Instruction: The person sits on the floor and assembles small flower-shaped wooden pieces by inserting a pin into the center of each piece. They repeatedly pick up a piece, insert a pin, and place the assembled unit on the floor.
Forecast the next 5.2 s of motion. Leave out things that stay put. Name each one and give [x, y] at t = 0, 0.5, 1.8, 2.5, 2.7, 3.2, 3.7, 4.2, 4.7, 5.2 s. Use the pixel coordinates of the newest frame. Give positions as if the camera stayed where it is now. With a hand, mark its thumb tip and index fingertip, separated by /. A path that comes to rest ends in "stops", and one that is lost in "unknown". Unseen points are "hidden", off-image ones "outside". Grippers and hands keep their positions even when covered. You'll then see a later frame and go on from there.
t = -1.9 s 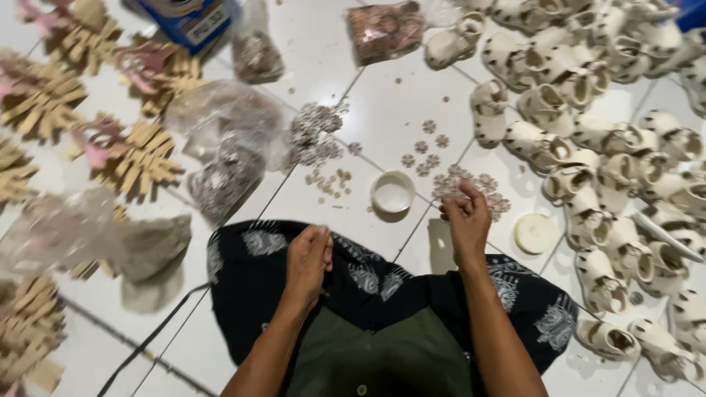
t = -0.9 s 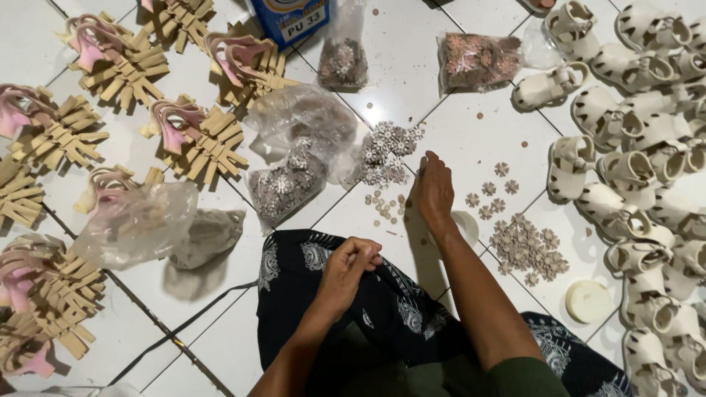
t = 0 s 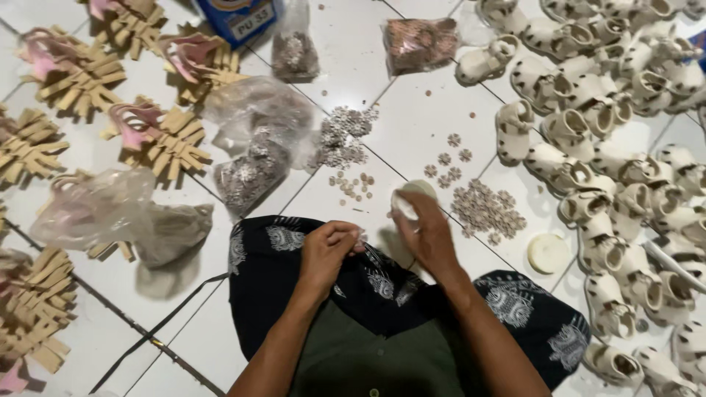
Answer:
small flower-shaped piece: [360, 235] [347, 241] [370, 235] [376, 237] [376, 238] [368, 242] [343, 238] [341, 235] [367, 243] [372, 246]
tiny round center pin: hidden hidden hidden hidden hidden hidden [367, 178] [363, 207] [400, 238] [393, 250]
left hand: [355, 230]/[358, 227] [341, 235]/[345, 233] [358, 234]/[368, 231] [369, 239]/[379, 234] [370, 238]/[379, 238] [358, 237]/[371, 241] [334, 238]/[346, 239] [331, 235]/[343, 238] [354, 237]/[366, 240] [360, 240]/[372, 244]
right hand: [392, 222]/[395, 197] [395, 221]/[408, 204] [390, 264]/[387, 245] [384, 260]/[375, 238] [383, 262]/[376, 239] [411, 249]/[418, 229] [369, 199]/[374, 178] [366, 206]/[367, 193] [405, 239]/[413, 219] [400, 252]/[411, 222]

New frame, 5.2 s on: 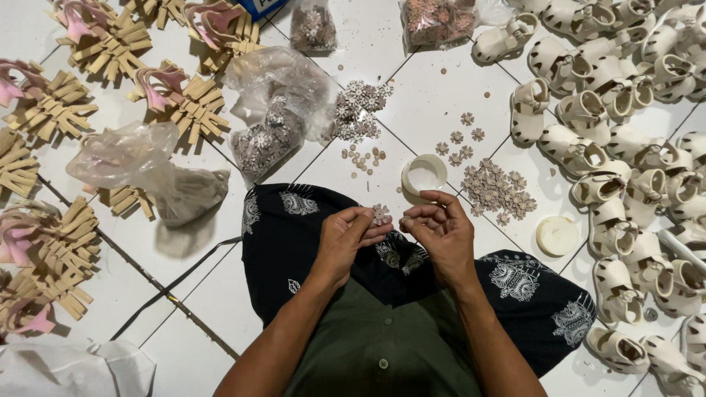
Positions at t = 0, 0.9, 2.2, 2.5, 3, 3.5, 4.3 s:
small flower-shaped piece: [381, 214] [395, 222] [397, 226] [397, 228] [428, 190] hidden hidden
tiny round center pin: [402, 222] [408, 212] [401, 223] [397, 228] [428, 190] hidden hidden
left hand: [369, 211]/[381, 216] [383, 219]/[395, 221] [388, 217]/[400, 225] [395, 230]/[397, 233] [390, 225]/[392, 217] [366, 218]/[370, 216] [346, 208]/[352, 215]
right hand: [408, 223]/[421, 195] [412, 215]/[424, 191] [410, 220]/[418, 197] [407, 226]/[414, 202] [438, 189]/[451, 171] [467, 162]/[484, 149] [378, 142]/[388, 119]

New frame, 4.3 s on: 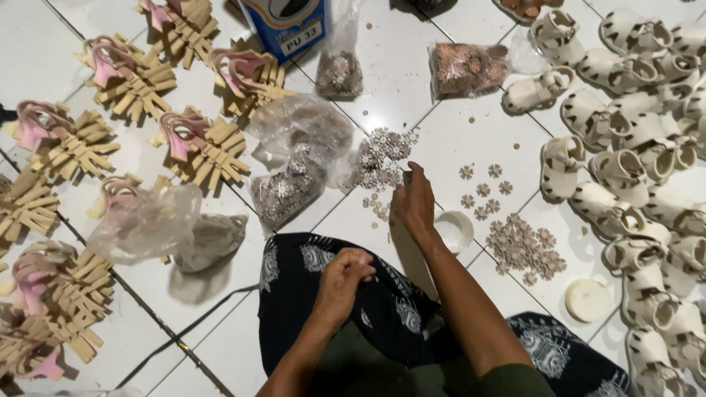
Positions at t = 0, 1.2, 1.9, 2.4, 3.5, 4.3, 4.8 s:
small flower-shaped piece: [406, 176] [411, 245] [394, 275] [383, 266] [404, 260] stops
left hand: [364, 257]/[370, 263] [388, 232]/[379, 223] [392, 267]/[393, 260] [379, 260]/[384, 258] [396, 258]/[404, 255] [396, 259]/[406, 256] [389, 257]/[401, 257]
right hand: [399, 184]/[410, 160] [412, 253]/[429, 218] [432, 250]/[448, 226] [424, 246]/[439, 230] [415, 275]/[422, 255] [410, 286]/[407, 263] [423, 283]/[424, 266]

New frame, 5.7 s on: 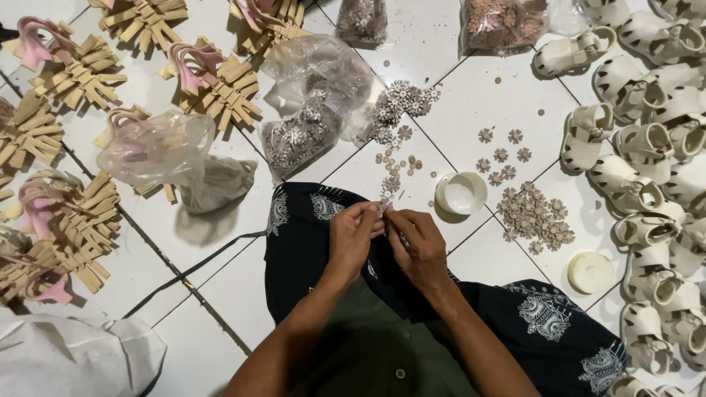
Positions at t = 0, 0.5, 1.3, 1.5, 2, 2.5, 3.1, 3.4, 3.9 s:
small flower-shaped piece: [384, 206] [382, 211] [372, 207] [374, 205] [405, 210] [418, 220] [422, 222] [423, 226] [429, 232]
tiny round center pin: hidden hidden [396, 158] [400, 173] [431, 207] [441, 234] [433, 232] [428, 226] [431, 232]
left hand: [375, 206]/[385, 206] [372, 208]/[382, 207] [361, 205]/[371, 208] [364, 203]/[373, 208] [395, 207]/[405, 209] [406, 215]/[418, 216] [410, 220]/[419, 218] [414, 221]/[423, 220] [417, 226]/[431, 228]
right hand: [392, 228]/[389, 208] [401, 232]/[404, 216] [398, 175]/[396, 155] [404, 178]/[408, 156] [436, 210]/[449, 187] [453, 237]/[471, 207] [438, 236]/[457, 214] [433, 232]/[453, 212] [439, 235]/[459, 206]

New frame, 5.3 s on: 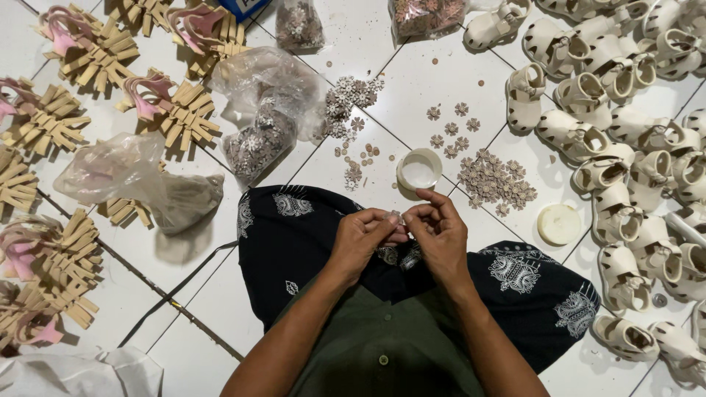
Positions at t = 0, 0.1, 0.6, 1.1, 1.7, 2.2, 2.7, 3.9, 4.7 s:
small flower-shaped piece: [398, 221] [392, 220] [395, 219] [393, 221] [449, 176] hidden hidden hidden hidden
small flower-shaped piece: [353, 175] [353, 175] [353, 175] [353, 175] [353, 175] [353, 175] [353, 175] [353, 175] [342, 159]
tiny round center pin: [398, 221] [392, 220] [395, 219] [393, 221] [449, 176] hidden hidden hidden hidden
left hand: [391, 216]/[400, 221] [377, 208]/[396, 220] [374, 206]/[396, 218] [387, 218]/[393, 220] [389, 223]/[390, 213] [371, 218]/[373, 211] [410, 236]/[403, 216] [371, 205]/[371, 188] [353, 179]/[351, 172]
right hand: [408, 217]/[416, 192] [408, 215]/[417, 191] [411, 212]/[415, 192] [402, 226]/[410, 203] [460, 179]/[477, 167] [477, 191]/[491, 181] [492, 206]/[508, 192] [457, 214]/[477, 189] [405, 228]/[413, 208]

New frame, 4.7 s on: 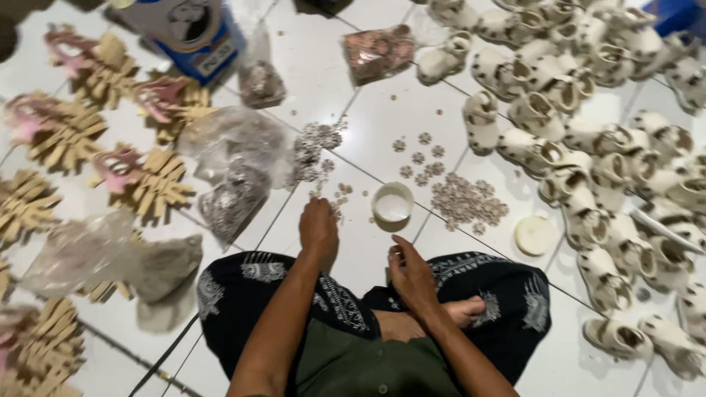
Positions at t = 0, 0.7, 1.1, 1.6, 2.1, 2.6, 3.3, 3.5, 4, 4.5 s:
small flower-shaped piece: [319, 197] [343, 213] [360, 236] [343, 230] [352, 229] [367, 228] [368, 229] [367, 232] [351, 236] [353, 232]
left hand: [333, 215]/[330, 209] [348, 215]/[343, 211] [356, 235]/[358, 232] [337, 230]/[342, 228] [345, 229]/[353, 229] [359, 231]/[368, 229] [361, 233]/[370, 230] [355, 231]/[366, 228] [342, 234]/[352, 235] [343, 230]/[352, 229]
right hand: [390, 257]/[394, 237] [385, 237]/[392, 215] [380, 226]/[383, 208] [378, 220]/[391, 203] [394, 229]/[402, 227] [375, 251]/[366, 231] [377, 255]/[367, 234] [388, 252]/[384, 235] [383, 221]/[397, 201] [395, 234]/[401, 229]

